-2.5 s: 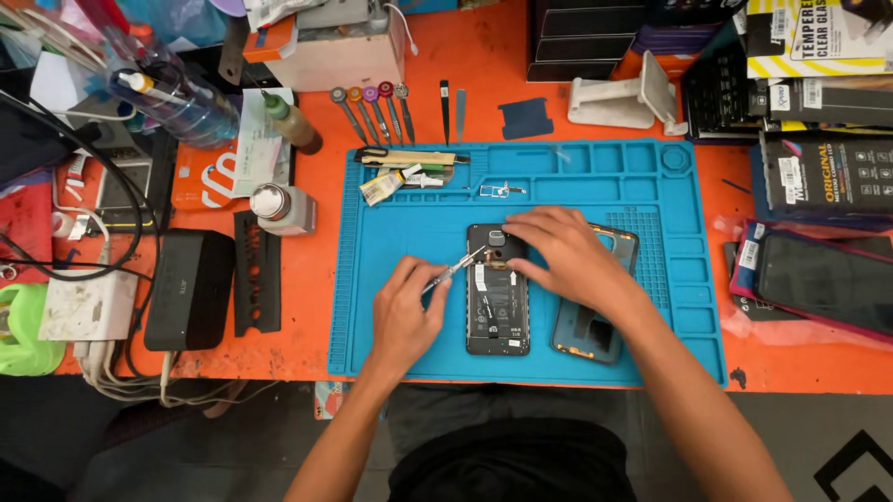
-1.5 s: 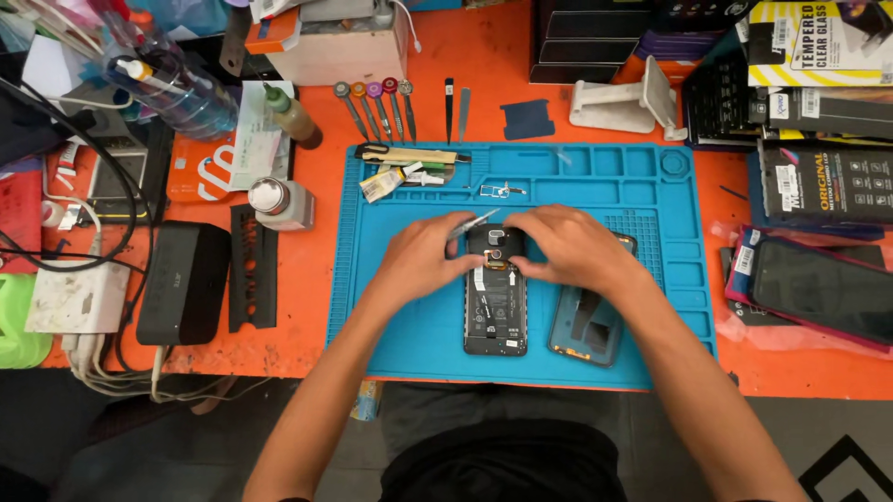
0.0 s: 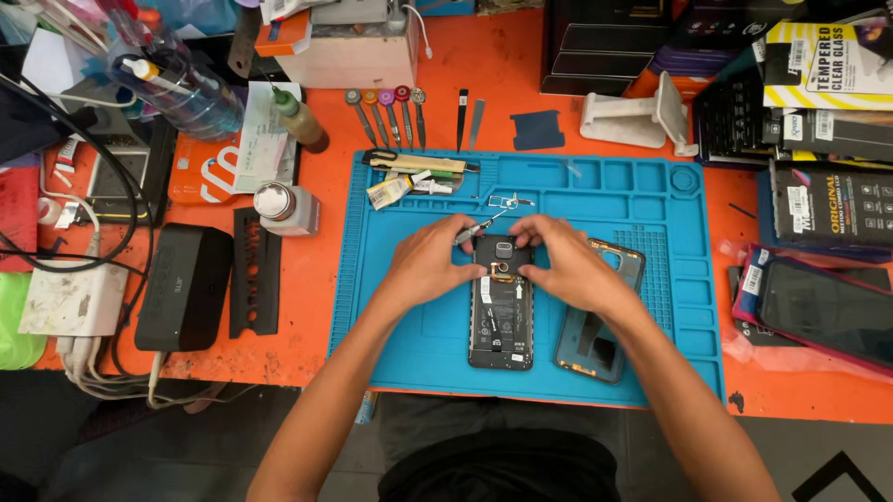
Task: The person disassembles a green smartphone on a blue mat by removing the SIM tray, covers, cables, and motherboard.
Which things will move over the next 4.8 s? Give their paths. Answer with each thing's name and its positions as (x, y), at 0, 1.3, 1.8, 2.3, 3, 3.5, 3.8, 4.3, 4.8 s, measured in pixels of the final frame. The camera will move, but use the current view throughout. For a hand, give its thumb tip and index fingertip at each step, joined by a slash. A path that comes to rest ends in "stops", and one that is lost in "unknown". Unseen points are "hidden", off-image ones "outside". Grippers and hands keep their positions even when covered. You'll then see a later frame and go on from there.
silver precision screwdriver: (477, 230) (475, 235) (470, 222) (411, 228) (475, 263) (481, 258) (478, 249) (482, 262) (492, 251)
black motherboard cover: (501, 251) (504, 252) (507, 242) (448, 230) (443, 238) stops
left hand: (477, 273)/(478, 233) (482, 258)/(482, 237) (483, 239)/(484, 226) (424, 236)/(419, 224) (484, 272)/(486, 263) (493, 273)/(496, 263) (479, 261)/(485, 260) (489, 274)/(492, 271) (492, 271)/(488, 274)
right hand: (524, 274)/(513, 235) (531, 255)/(524, 218) (539, 243)/(537, 213) (520, 274)/(513, 268) (519, 277)/(514, 271) (514, 278)/(510, 268) (519, 290)/(512, 289) (518, 293)/(519, 298) (523, 293)/(520, 296)

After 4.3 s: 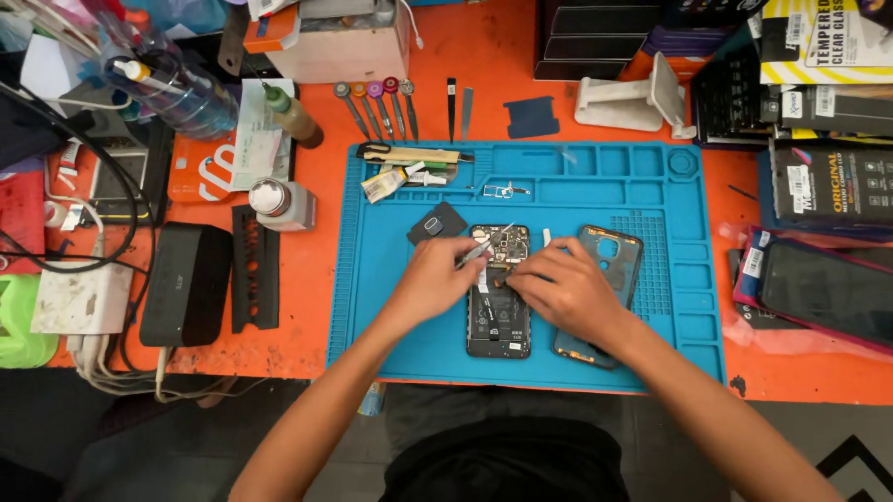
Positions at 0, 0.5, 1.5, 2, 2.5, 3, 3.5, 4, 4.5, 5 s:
silver precision screwdriver: (477, 251) (487, 240) (474, 280) (472, 280) (470, 283) (470, 282) (470, 282) (465, 280) (487, 268) (489, 267)
fingerprint sensor with orange flex cable: (499, 262) (499, 262) (499, 262) (499, 262) (499, 262) (499, 262) (500, 267) (505, 268) (517, 272) (510, 269)
left hand: (484, 263)/(488, 260) (487, 260)/(484, 263) (480, 286)/(478, 261) (478, 287)/(476, 262) (479, 288)/(475, 262) (478, 286)/(475, 261) (477, 287)/(475, 261) (474, 281)/(473, 259) (492, 271)/(496, 261) (496, 281)/(494, 268)
right hand: (513, 281)/(515, 286) (519, 281)/(515, 284) (514, 264)/(507, 262) (510, 264)/(509, 262) (512, 264)/(511, 262) (514, 263)/(511, 262) (508, 264)/(509, 263) (516, 261)/(511, 259) (528, 283)/(522, 270) (518, 278)/(513, 264)

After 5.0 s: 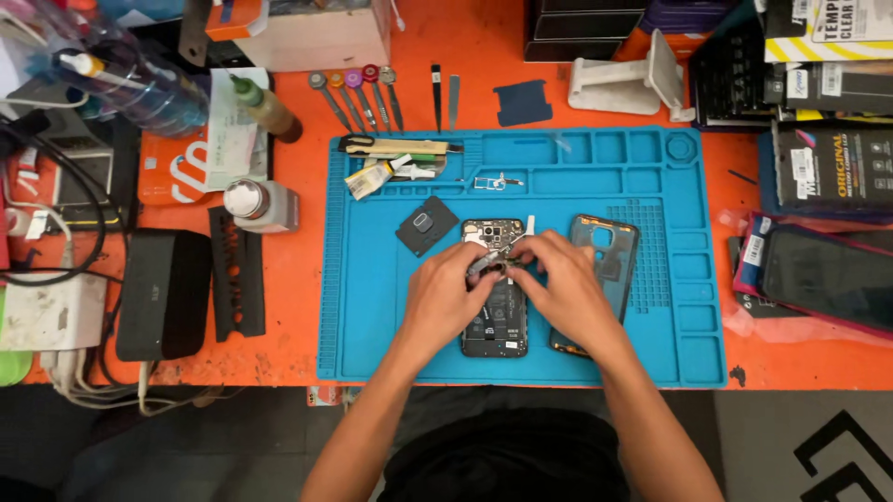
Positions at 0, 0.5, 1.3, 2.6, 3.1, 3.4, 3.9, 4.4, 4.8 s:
silver precision screwdriver: (483, 264) (464, 258) (402, 223) (594, 194) (605, 144) (605, 123) (504, 202) (426, 259) (423, 262)
black motherboard cover: (426, 226) (426, 226) (424, 231) (594, 236) (611, 194) (616, 169) stops
green phone back cover: (596, 283) (596, 283) (596, 283) (598, 273) (611, 232) (619, 205) stops
fingerprint sensor with orange flex cable: (505, 265) (523, 275) (605, 268) (605, 268) (622, 220) (626, 195) stops
left hand: (491, 278)/(489, 264) (482, 270)/(475, 250) (426, 250)/(397, 221) (560, 201)/(565, 188) (572, 167)/(568, 158) (580, 133)/(584, 130) (503, 216)/(499, 202) (420, 279)/(429, 253) (421, 276)/(418, 254)
right hand: (514, 274)/(508, 259) (537, 278)/(534, 272) (586, 363)/(620, 302) (610, 341)/(623, 343) (626, 302)/(645, 304) (634, 272)/(651, 272) (547, 291)/(552, 270) (513, 304)/(513, 283) (515, 305)/(512, 283)

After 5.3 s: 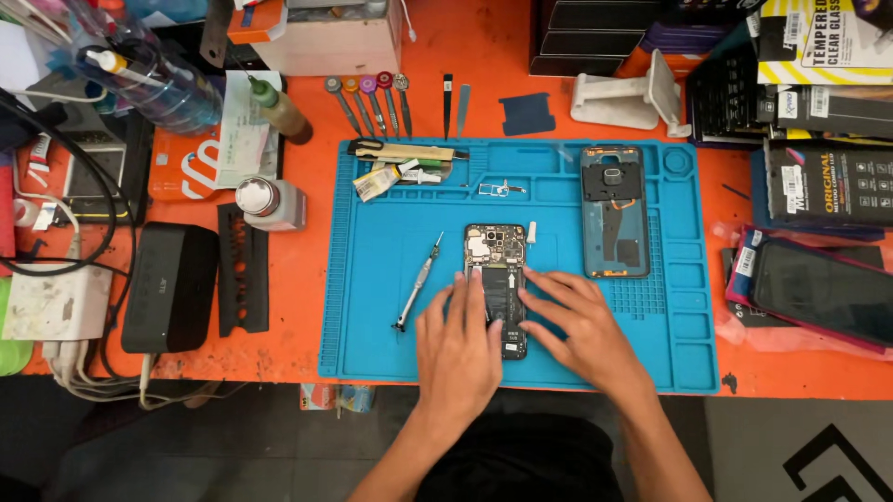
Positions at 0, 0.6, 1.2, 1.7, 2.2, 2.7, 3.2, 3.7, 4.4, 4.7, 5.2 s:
opened smartphone body: (495, 290) (498, 290) (504, 258) (502, 259) (503, 261) (502, 259) (503, 261) (498, 270) (503, 278) stops
left hand: (499, 322)/(478, 272) (483, 308)/(460, 263) (483, 277)/(477, 240) (472, 251)/(477, 231) (475, 245)/(480, 235) (473, 245)/(467, 244) (471, 282)/(474, 272) (492, 296)/(486, 257) (495, 303)/(492, 267) (497, 303)/(494, 264) (490, 298)/(489, 257)
right hand: (522, 327)/(519, 291) (526, 319)/(521, 297) (517, 264)/(522, 233) (517, 265)/(518, 234) (517, 268)/(518, 234) (518, 267)/(517, 231) (522, 271)/(521, 238) (527, 274)/(543, 233) (535, 254)/(535, 246) (537, 251)/(536, 248) (543, 256)/(541, 254)

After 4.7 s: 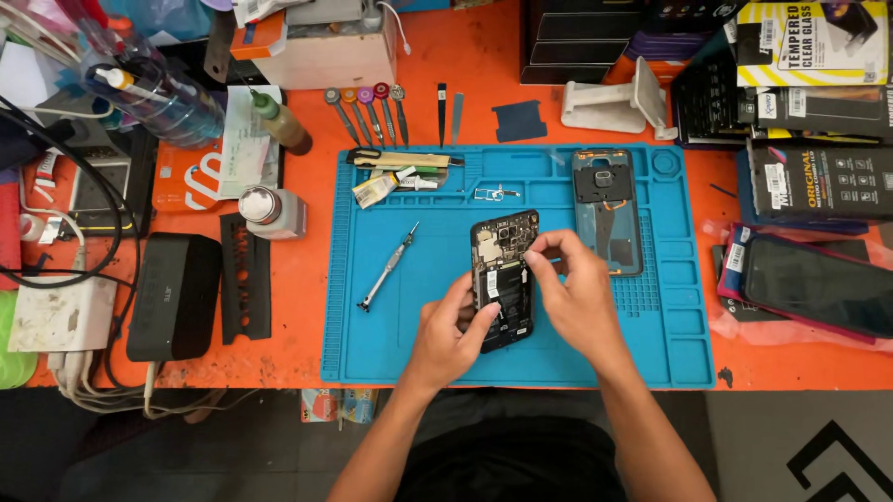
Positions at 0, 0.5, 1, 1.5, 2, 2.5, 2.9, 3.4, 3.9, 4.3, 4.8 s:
left hand: (495, 304)/(491, 267) (488, 299)/(485, 260) (488, 306)/(486, 264) (503, 322)/(488, 270) (505, 304)/(480, 267) (510, 323)/(481, 261) (515, 333)/(482, 269) (510, 330)/(483, 266) (509, 332)/(482, 268) (509, 328)/(482, 267) (507, 325)/(481, 266)
right hand: (532, 253)/(531, 250) (539, 258)/(536, 255) (522, 297)/(533, 247) (523, 304)/(527, 263) (508, 321)/(524, 259) (536, 269)/(531, 209) (519, 262)/(498, 221) (520, 262)/(502, 225) (514, 264)/(504, 237) (514, 259)/(499, 237) (513, 253)/(511, 259)

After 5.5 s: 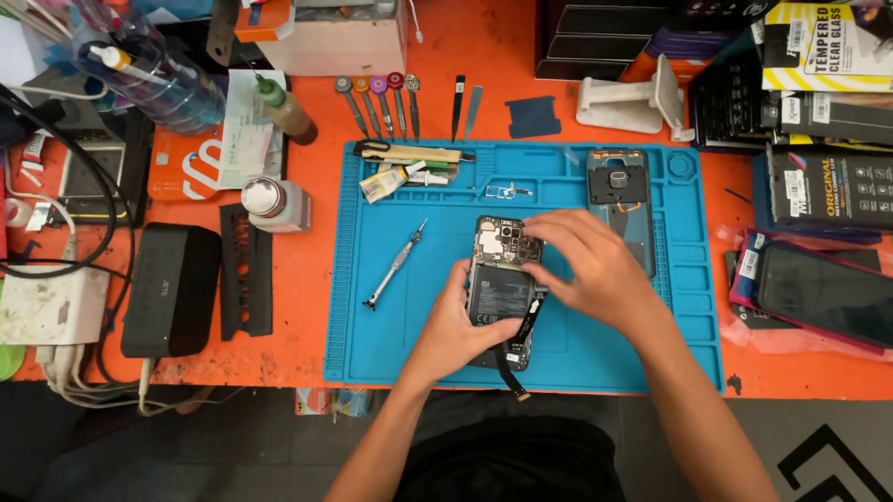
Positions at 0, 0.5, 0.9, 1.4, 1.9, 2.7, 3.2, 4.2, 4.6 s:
left hand: (518, 323)/(492, 261) (520, 327)/(494, 266) (519, 327)/(493, 266) (517, 325)/(492, 263) (515, 325)/(488, 263) (513, 323)/(488, 260) (513, 308)/(489, 258) (483, 268)/(472, 240) (484, 265)/(491, 253)
right hand: (526, 261)/(523, 230) (525, 261)/(524, 233) (523, 255)/(524, 250) (523, 253)/(522, 256) (517, 253)/(491, 257) (514, 258)/(499, 261) (513, 278)/(500, 261) (518, 278)/(509, 279) (518, 275)/(509, 278)

